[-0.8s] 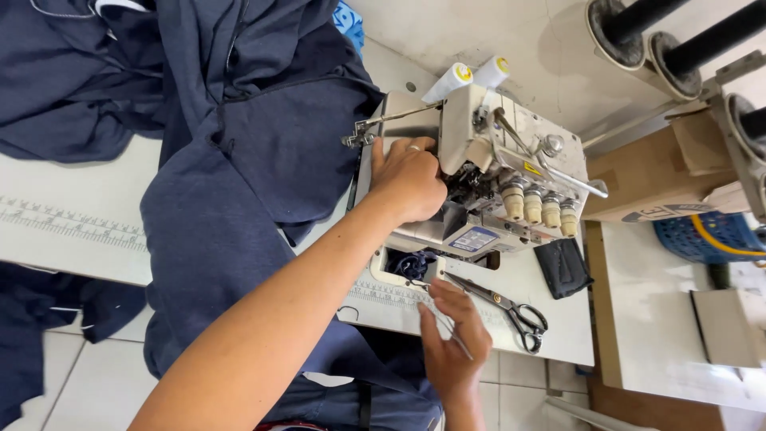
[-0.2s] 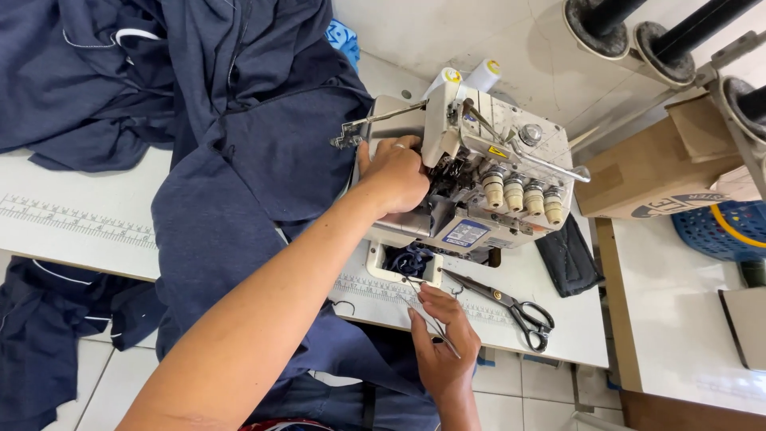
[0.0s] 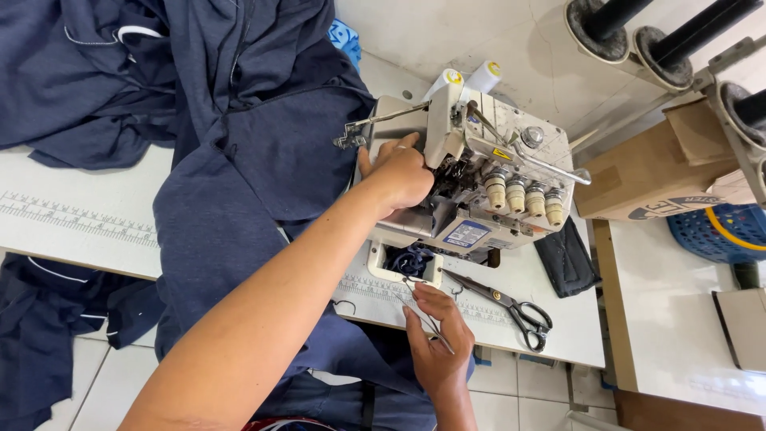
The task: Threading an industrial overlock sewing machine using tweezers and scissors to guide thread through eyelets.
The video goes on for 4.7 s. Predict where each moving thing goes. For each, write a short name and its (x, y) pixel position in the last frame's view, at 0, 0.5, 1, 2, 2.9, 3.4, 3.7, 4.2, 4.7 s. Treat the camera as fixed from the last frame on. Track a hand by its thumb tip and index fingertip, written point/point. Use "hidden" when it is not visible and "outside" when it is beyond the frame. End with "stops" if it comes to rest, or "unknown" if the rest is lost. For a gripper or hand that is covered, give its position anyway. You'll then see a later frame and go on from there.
metal tweezers: (433, 327) (430, 324) (428, 325) (434, 320) (433, 321) (433, 320) (467, 316) (472, 220) (471, 217)
left hand: (411, 180)/(415, 153) (414, 179)/(424, 165) (417, 177)/(416, 155) (419, 187)/(424, 194) (420, 177)/(421, 179) (392, 159)/(396, 175) (341, 151)/(349, 157) (336, 161)/(342, 160) (331, 169)/(338, 169)
right hand: (407, 309)/(416, 310) (408, 309)/(415, 309) (404, 311)/(411, 308) (408, 308)/(418, 304) (407, 308)/(417, 303) (408, 308)/(416, 303) (441, 293)/(455, 290) (460, 197)/(466, 198) (452, 198)/(459, 203)

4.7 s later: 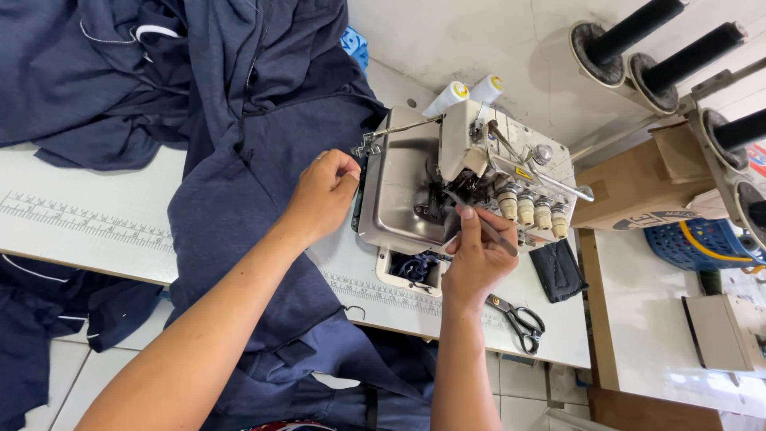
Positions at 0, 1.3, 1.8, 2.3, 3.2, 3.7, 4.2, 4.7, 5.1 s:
metal tweezers: (488, 227) (482, 90) (488, 83) (493, 84) outside outside hidden hidden hidden
navy blue garment: (256, 192) (256, 192) (256, 192) (256, 192) (262, 174) (251, 158) (318, 186) (306, 200) (321, 211)
metal presser foot arm: (388, 132) (393, 117) (429, 187) (437, 186) (440, 202) stops
left hand: (351, 176)/(356, 176) (388, 124)/(374, 133) (448, 204)/(417, 190) (443, 218)/(430, 192) (251, 174)/(209, 126) (227, 158)/(209, 149) (343, 244)/(342, 233) (399, 258)/(406, 240) (412, 210)/(422, 186)
right hand: (470, 209)/(476, 214) (468, 110)/(482, 119) (475, 104)/(498, 115) (480, 102)/(494, 112) outside outside (740, 222)/outside (410, 290)/(407, 308) (410, 297)/(406, 282)

